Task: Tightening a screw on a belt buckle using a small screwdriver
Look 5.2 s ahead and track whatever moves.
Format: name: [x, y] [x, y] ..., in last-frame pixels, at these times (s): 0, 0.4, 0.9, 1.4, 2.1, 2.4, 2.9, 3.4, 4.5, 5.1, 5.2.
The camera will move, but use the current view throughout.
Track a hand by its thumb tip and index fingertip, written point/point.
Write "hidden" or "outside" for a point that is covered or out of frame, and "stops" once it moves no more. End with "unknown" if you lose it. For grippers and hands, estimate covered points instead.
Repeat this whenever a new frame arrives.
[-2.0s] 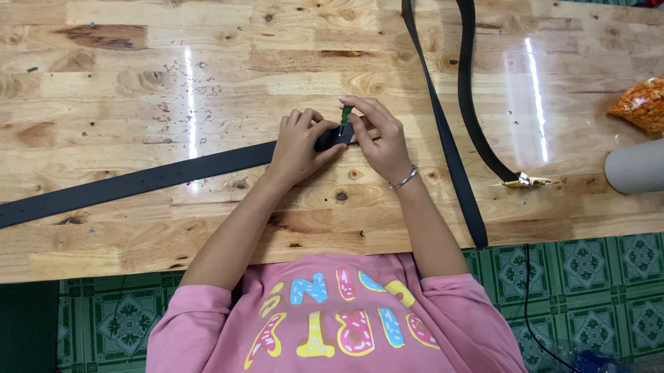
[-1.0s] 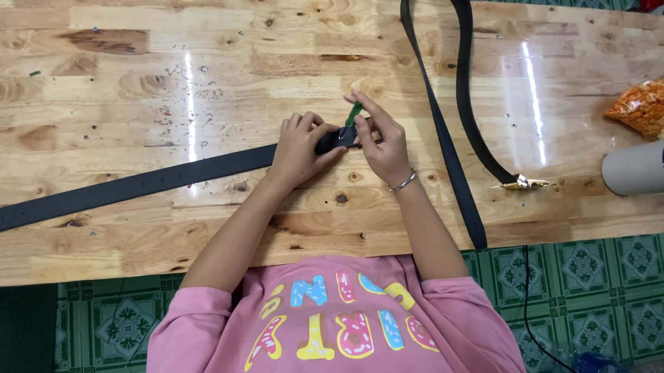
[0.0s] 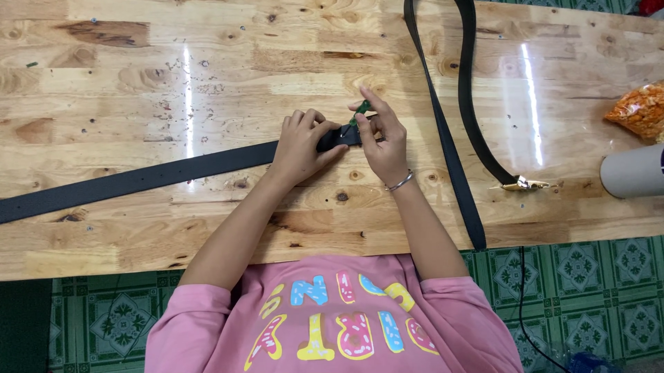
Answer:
small green-handled screwdriver: [358, 114] [359, 115] [357, 114] [355, 115] [355, 117] [355, 117] [386, 106] [403, 106] [394, 107] stops
left hand: [343, 148]/[338, 129] [342, 149]/[338, 128] [343, 148]/[337, 128] [343, 148]/[338, 127] [342, 148]/[337, 129] [342, 149]/[337, 128] [343, 149]/[337, 129] [342, 149]/[336, 129] [350, 154]/[356, 124] [346, 150]/[353, 136] [346, 149]/[353, 135]
right hand: [360, 114]/[362, 87] [366, 114]/[364, 85] [367, 115]/[359, 89] [364, 115]/[353, 90] [365, 116]/[355, 90] [364, 115]/[355, 90] [397, 106]/[401, 83] [416, 94]/[415, 77] [392, 97]/[391, 83] [399, 95]/[401, 79] [401, 95]/[403, 78]

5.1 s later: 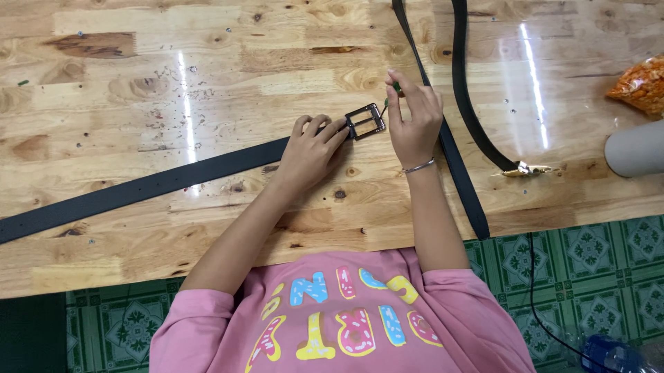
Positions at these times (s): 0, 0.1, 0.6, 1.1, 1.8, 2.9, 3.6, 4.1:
small green-handled screwdriver: [389, 99] [388, 100] [389, 99] [389, 98] [363, 111] [372, 155] stops
right hand: [388, 87]/[389, 71] [391, 87]/[391, 70] [393, 86]/[393, 71] [391, 85]/[393, 69] [363, 102]/[363, 88] [372, 163]/[379, 164] [373, 164]/[380, 167] [374, 164]/[378, 161]

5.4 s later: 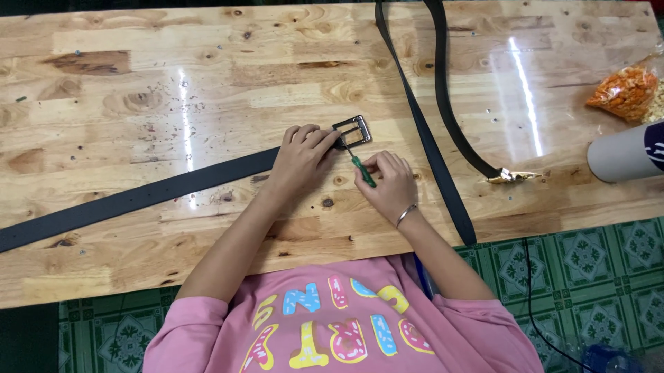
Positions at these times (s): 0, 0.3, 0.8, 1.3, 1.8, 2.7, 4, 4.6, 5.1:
small green-handled screwdriver: [358, 165] [386, 155] [377, 156] [377, 158] [379, 155] [375, 157] [349, 111] [341, 116] [334, 123]
left hand: [335, 149]/[338, 135] [334, 151]/[337, 137] [334, 150]/[338, 136] [329, 153]/[337, 135] [329, 153]/[338, 135] [330, 153]/[338, 134] [322, 155]/[314, 134] stops
right hand: [357, 172]/[365, 168] [382, 161]/[387, 160] [373, 162]/[377, 160] [374, 164]/[378, 160] [377, 161]/[378, 160] [373, 163]/[375, 161] [350, 110]/[368, 81] [335, 115]/[340, 89] [322, 123]/[326, 101]

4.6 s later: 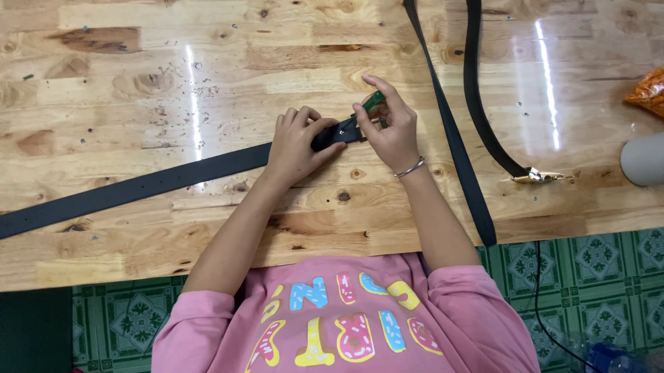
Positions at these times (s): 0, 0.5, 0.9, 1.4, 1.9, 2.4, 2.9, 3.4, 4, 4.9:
small green-handled screwdriver: [366, 107] [359, 114] [357, 115] [354, 116] [353, 119] [346, 118] [348, 118] [346, 118] [350, 117] [342, 121]
left hand: [342, 146]/[334, 123] [340, 147]/[334, 124] [340, 148]/[334, 124] [340, 146]/[334, 124] [340, 146]/[334, 125] [338, 148]/[334, 123] [332, 148]/[327, 126] [331, 149]/[327, 126] [331, 141]/[324, 125] [336, 288]/[374, 297]
right hand: [359, 105]/[367, 77] [346, 114]/[352, 90] [353, 110]/[351, 85] [351, 112]/[349, 83] [340, 121]/[358, 102] [335, 115]/[347, 113] [340, 113]/[346, 112] [351, 108]/[337, 100] [355, 104]/[352, 87] [348, 112]/[343, 91]

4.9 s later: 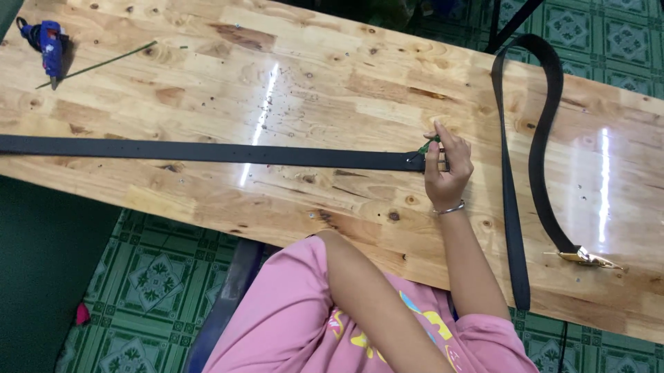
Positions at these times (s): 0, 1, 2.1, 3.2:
left hand: [391, 276]/[416, 299] [380, 341]/[391, 365] [404, 176]/[404, 153] [402, 173]/[406, 152]
right hand: [433, 141]/[435, 124] [431, 140]/[430, 123] [429, 147]/[432, 136] [426, 145]/[436, 144]

